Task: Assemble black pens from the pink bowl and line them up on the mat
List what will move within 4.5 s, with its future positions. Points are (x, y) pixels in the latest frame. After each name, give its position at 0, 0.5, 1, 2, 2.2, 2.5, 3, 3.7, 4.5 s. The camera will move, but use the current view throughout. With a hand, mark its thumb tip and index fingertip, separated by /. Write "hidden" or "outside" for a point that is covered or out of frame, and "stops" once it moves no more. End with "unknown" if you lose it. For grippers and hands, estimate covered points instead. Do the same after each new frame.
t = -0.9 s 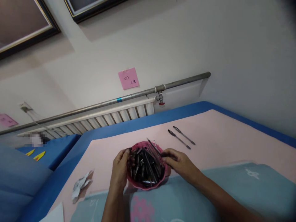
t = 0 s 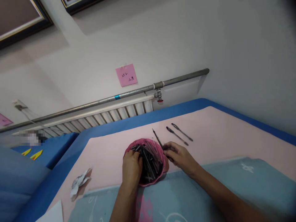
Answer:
clear pen barrel with black grip: hidden hidden hidden (131, 148) (132, 147) (134, 148) (134, 147) (138, 148) (134, 148)
thin black pen refill: (158, 139) (158, 140) (157, 141) (153, 145) (151, 153) (151, 154) (151, 154) (151, 155) (130, 146)
left hand: (143, 158)/(144, 156) (143, 157)/(145, 155) (149, 157)/(150, 156) (136, 148)/(134, 148) (135, 148)/(131, 147) (136, 149)/(133, 147) (136, 148)/(133, 147) (143, 150)/(141, 148) (132, 146)/(130, 147)
right hand: (164, 150)/(162, 149) (164, 151)/(162, 150) (164, 152)/(162, 150) (163, 155)/(160, 154) (163, 160)/(158, 159) (163, 160)/(157, 160) (163, 161)/(157, 160) (161, 161)/(155, 161) (161, 152)/(157, 153)

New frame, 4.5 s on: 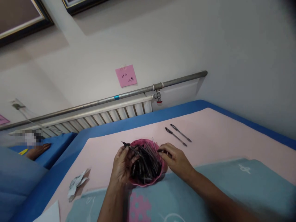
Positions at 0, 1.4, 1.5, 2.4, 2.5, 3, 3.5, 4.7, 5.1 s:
clear pen barrel with black grip: (133, 149) (131, 154) (131, 154) (130, 154) (130, 154) (140, 171) (166, 168) (181, 208) (177, 206)
thin black pen refill: (129, 147) (127, 152) (127, 152) (127, 153) (127, 153) hidden hidden hidden hidden
crumpled ink-stained tissue: (78, 183) (78, 183) (78, 183) (78, 183) (78, 183) (78, 183) (76, 184) (153, 206) (156, 205)
left hand: (131, 147)/(129, 147) (131, 151)/(129, 150) (131, 151)/(129, 150) (130, 151)/(129, 151) (130, 151)/(129, 151) (142, 160)/(141, 161) (66, 201)/(67, 197) (150, 218)/(151, 210) (148, 211)/(153, 207)
right hand: (159, 153)/(155, 154) (147, 160)/(144, 159) (147, 160)/(144, 160) (151, 157)/(147, 157) (152, 157)/(148, 158) (146, 156)/(144, 161) (163, 162)/(165, 160) (190, 204)/(188, 193) (185, 206)/(183, 196)

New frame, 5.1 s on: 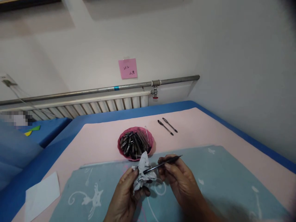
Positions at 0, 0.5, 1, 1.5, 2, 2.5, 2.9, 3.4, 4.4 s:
crumpled ink-stained tissue: (144, 173) (143, 175) (144, 185) (150, 190) (142, 193) (150, 184) (150, 181) (149, 183) (147, 200)
left hand: (139, 168)/(143, 168) (138, 168)/(139, 167) (145, 173)/(144, 169) (148, 179)/(150, 175) (151, 180)/(151, 180) (149, 174)/(149, 168) (147, 178)/(147, 167) (143, 169)/(147, 169) (148, 183)/(148, 185)
right hand: (166, 163)/(166, 159) (164, 163)/(164, 160) (162, 165)/(162, 164) (161, 160)/(161, 163) (159, 169)/(158, 171) (164, 154)/(165, 158) (164, 155)/(163, 157) (162, 156)/(162, 160) (164, 165)/(161, 166)

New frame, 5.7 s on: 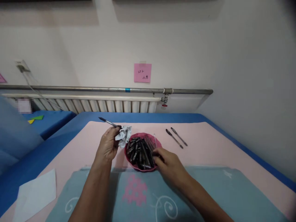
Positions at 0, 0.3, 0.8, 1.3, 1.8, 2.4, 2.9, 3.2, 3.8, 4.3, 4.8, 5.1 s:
clear pen barrel with black grip: (111, 123) (112, 131) (114, 131) (116, 132) (116, 134) (116, 135) (117, 138) stops
crumpled ink-stained tissue: (123, 136) (124, 142) (126, 144) (127, 146) (130, 144) (133, 142) (132, 142) (134, 139) (137, 134) (136, 137) (136, 138) (136, 134)
left hand: (121, 128)/(120, 129) (123, 134)/(122, 135) (124, 135)/(122, 134) (126, 136)/(124, 135) (128, 137)/(125, 136) (129, 135)/(126, 134) (128, 135)/(126, 134) (128, 134)/(126, 132) (128, 134)/(127, 134) stops
right hand: (155, 156)/(152, 158) (143, 152)/(141, 151) (147, 155)/(145, 156) (143, 149)/(140, 149) (146, 138)/(147, 138) (146, 135)/(149, 134) (144, 142)/(144, 138) (145, 139)/(145, 136) (145, 135)/(148, 134) (145, 136)/(148, 135) (146, 136)/(149, 136) (148, 135)/(151, 135)

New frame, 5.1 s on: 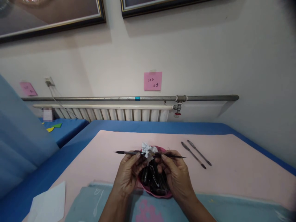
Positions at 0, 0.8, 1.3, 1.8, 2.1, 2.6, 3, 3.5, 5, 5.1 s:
clear pen barrel with black grip: (129, 153) (130, 154) (135, 155) (134, 155) (133, 153) (131, 153) (131, 154) (135, 155) (128, 153) (128, 153)
thin black pen refill: hidden hidden hidden hidden hidden hidden hidden (119, 153) (111, 156) (110, 155)
crumpled ink-stained tissue: (148, 151) (149, 150) (150, 152) (149, 154) (149, 151) (149, 150) (150, 151) (153, 150) (144, 146) (143, 146)
thin black pen refill: (172, 156) (171, 156) (172, 157) (169, 161) (170, 156) (171, 157) (172, 158) (168, 160) (158, 151) (157, 152)
left hand: (141, 152)/(139, 150) (142, 152)/(141, 149) (139, 154)/(142, 153) (138, 154)/(141, 153) (143, 152)/(141, 151) (143, 153)/(141, 151) (143, 153)/(140, 151) (148, 155)/(147, 155) (139, 152)/(136, 150) (140, 152)/(136, 150)
right hand: (163, 154)/(167, 153) (161, 155)/(166, 154) (162, 155)/(166, 153) (159, 160)/(158, 157) (161, 154)/(165, 154) (162, 155)/(167, 154) (161, 155)/(165, 154) (157, 157)/(159, 157) (152, 160)/(153, 164) (152, 164)/(150, 163)

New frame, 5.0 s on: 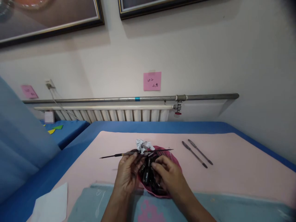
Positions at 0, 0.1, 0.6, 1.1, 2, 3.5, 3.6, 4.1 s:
clear pen barrel with black grip: (129, 154) (128, 153) (133, 154) (132, 152) (137, 155) (137, 154) (137, 155) (141, 156)
thin black pen refill: (111, 156) (111, 155) (115, 149) (113, 147) (121, 150) (118, 146) (117, 146) (119, 142)
crumpled ink-stained tissue: (145, 146) (143, 147) (150, 152) (150, 152) (153, 157) (154, 157) (153, 158) (152, 174)
left hand: (140, 152)/(136, 150) (140, 152)/(137, 150) (147, 156)/(144, 154) (146, 154)/(144, 152) (148, 156)/(146, 155) (150, 158)/(148, 158) (151, 159)/(150, 158) (152, 162)/(151, 161)
right hand: (153, 160)/(154, 164) (153, 164)/(150, 163) (157, 163)/(150, 161) (156, 166)/(150, 167) (157, 159)/(155, 159) (158, 164)/(154, 159) (156, 164)/(154, 160) (157, 164)/(160, 163)

